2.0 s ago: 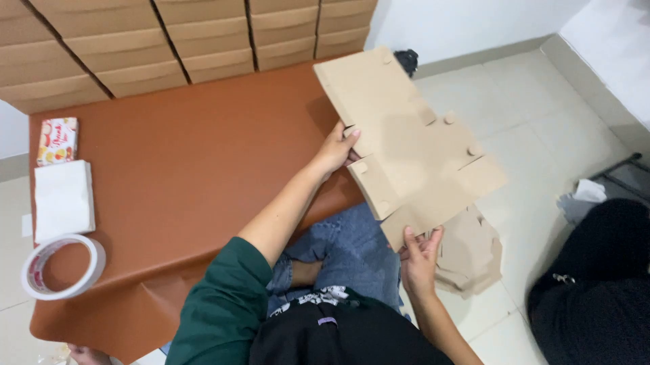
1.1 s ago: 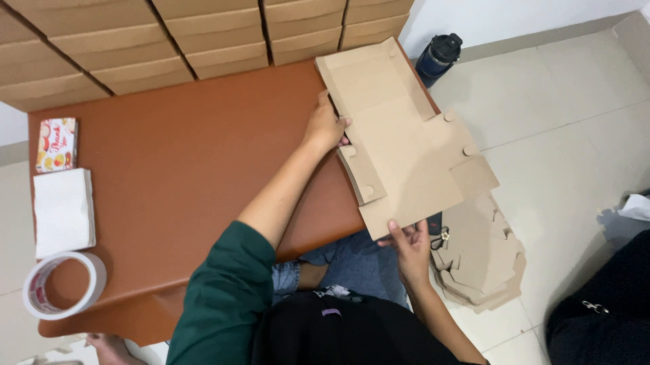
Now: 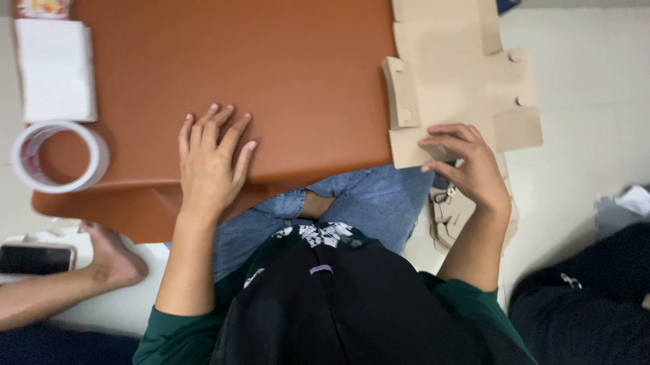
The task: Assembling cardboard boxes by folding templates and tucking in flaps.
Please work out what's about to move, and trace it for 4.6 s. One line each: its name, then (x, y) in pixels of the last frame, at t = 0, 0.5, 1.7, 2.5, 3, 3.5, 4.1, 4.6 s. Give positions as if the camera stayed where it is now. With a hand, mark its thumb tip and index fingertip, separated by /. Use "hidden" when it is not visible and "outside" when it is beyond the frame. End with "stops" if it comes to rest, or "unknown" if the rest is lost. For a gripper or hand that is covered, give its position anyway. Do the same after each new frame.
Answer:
brown cardboard box template: (452, 71) (452, 74) (443, 66) outside outside outside (278, 79) (271, 84)
left hand: (254, 145)/(249, 119) (416, 141)/(421, 136) (413, 147)/(426, 132) (401, 147)/(408, 127) (400, 144)/(436, 124) (394, 134)/(434, 112) (224, 184)/(172, 134) (231, 145)/(221, 141)
right hand: (418, 171)/(421, 146) (435, 153)/(429, 146) (498, 116)/(483, 112) (646, 33)/outside unknown

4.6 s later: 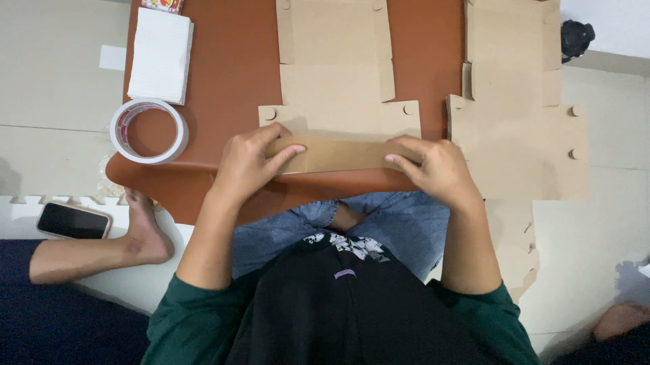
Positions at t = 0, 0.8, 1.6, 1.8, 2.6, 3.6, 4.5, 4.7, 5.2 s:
brown cardboard box template: (337, 96) (346, 92) (346, 81) (344, 97) (343, 86) (346, 79) (312, 102) (309, 107) (305, 108)
left hand: (296, 150)/(287, 145) (273, 145)/(265, 103) (323, 184)/(313, 105) (297, 190)/(310, 124) (277, 95)/(265, 102) (275, 107)/(264, 63) (324, 122)/(311, 80) (326, 119)/(313, 75) (333, 98)/(317, 55)
right hand: (395, 157)/(392, 146) (269, 189)/(294, 133) (350, 174)/(361, 109) (356, 200)/(360, 130) (403, 101)/(411, 105) (284, 105)/(283, 65) (362, 116)/(385, 89) (365, 115)/(363, 100) (351, 89)/(339, 77)

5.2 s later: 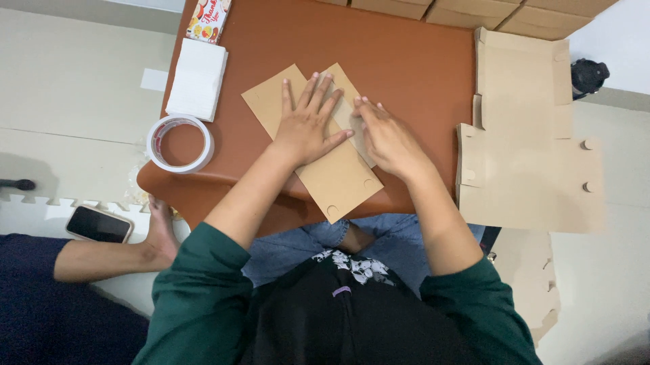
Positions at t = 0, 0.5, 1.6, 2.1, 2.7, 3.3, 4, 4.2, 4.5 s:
brown cardboard box template: (325, 142) (322, 141) (349, 128) (324, 143) (323, 137) (326, 137) (351, 102) (343, 93) (345, 106)
left hand: (352, 134)/(338, 94) (352, 134)/(326, 93) (326, 142)/(332, 123) (272, 164)/(298, 160) (331, 149)/(318, 112) (320, 143)/(314, 113) (325, 157)/(323, 110) (325, 148)/(327, 126) (331, 180)/(335, 178)
right hand: (369, 127)/(358, 116) (377, 126)/(349, 99) (401, 131)/(404, 122) (371, 140)/(362, 129) (350, 135)/(353, 109) (329, 185)/(359, 137) (416, 61)/(416, 57) (404, 43)/(418, 26) (415, 136)/(412, 121)

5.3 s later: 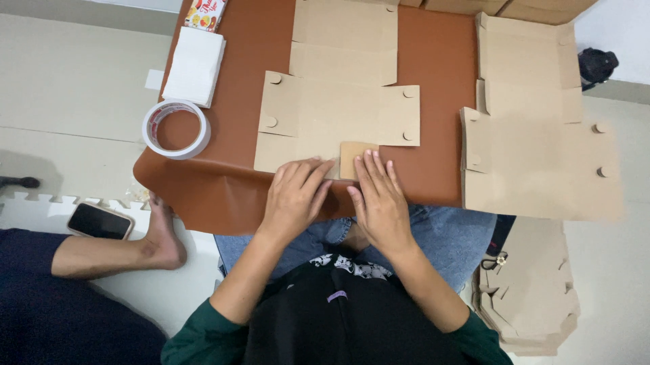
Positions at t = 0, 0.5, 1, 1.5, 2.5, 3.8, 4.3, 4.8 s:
brown cardboard box template: (341, 91) (341, 91) (344, 88) (348, 89) (342, 79) (342, 73) (342, 81) (343, 93)
left hand: (330, 181)/(332, 162) (290, 174)/(267, 166) (315, 162)/(290, 148) (312, 165)/(283, 117) (344, 100)/(328, 86) (320, 49)/(312, 15) (339, 45)/(319, 20) (326, 54)/(317, 25)
right hand: (349, 186)/(356, 158) (350, 177)/(358, 151) (364, 167)/(374, 152) (365, 166)/(389, 123) (366, 104)/(376, 74) (365, 48)/(391, 20) (365, 60)/(362, 25) (382, 52)/(387, 15)

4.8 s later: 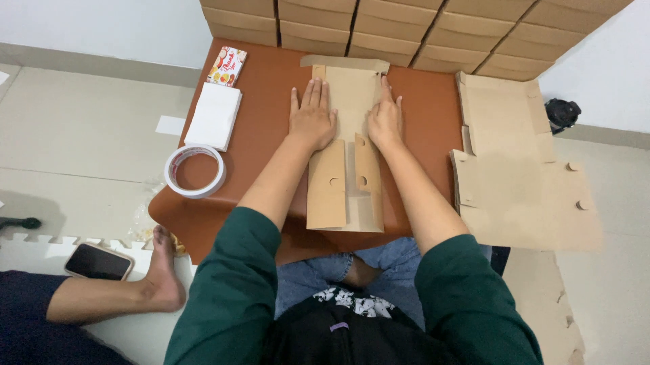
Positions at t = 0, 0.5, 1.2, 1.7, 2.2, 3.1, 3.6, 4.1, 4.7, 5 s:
brown cardboard box template: (346, 142) (341, 150) (343, 148) (343, 152) (356, 157) (339, 142) (353, 155) stops
left hand: (332, 110)/(324, 86) (329, 121)/(321, 95) (337, 93)/(327, 82) (333, 91)/(323, 70) (316, 89)/(287, 94) (386, 169)/(397, 158) (388, 215)/(389, 214) (395, 221)/(392, 224) (398, 222)/(400, 227) (398, 221)/(397, 232)
right hand: (381, 108)/(384, 79) (352, 92)/(366, 75) (350, 93)/(364, 66) (363, 87)/(376, 77) (447, 189)/(448, 183) (442, 185)/(442, 174) (405, 208)/(411, 209) (412, 214)/(405, 211) (418, 215)/(411, 212) (417, 216)/(410, 213)

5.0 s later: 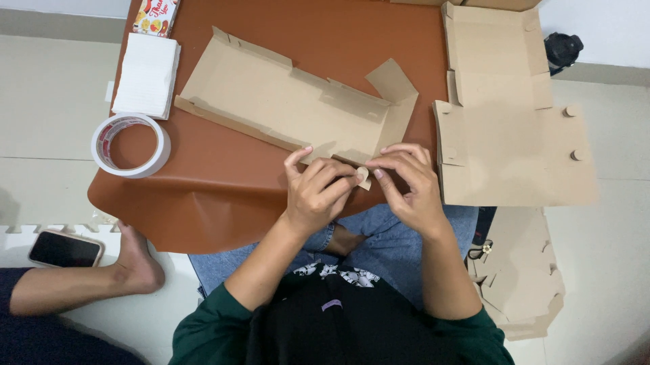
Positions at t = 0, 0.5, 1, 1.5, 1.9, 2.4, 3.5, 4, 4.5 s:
brown cardboard box template: (300, 103) (299, 104) (293, 104) (319, 110) (321, 107) (326, 105) (338, 109) stops
left hand: (355, 173)/(354, 184) (361, 171)/(354, 178) (360, 175)/(358, 165) (319, 183)/(334, 192) (328, 194)/(325, 166) (292, 186)/(298, 180) (302, 174)/(305, 168) (299, 175)/(303, 174) (301, 174)/(301, 175)
right hand: (375, 167)/(368, 164) (375, 171)/(366, 170) (371, 155)/(361, 154) (434, 137)/(402, 126) (360, 161)/(355, 166) (356, 163)/(350, 162) (320, 189)/(323, 199) (315, 180)/(315, 184) (316, 180)/(315, 184)

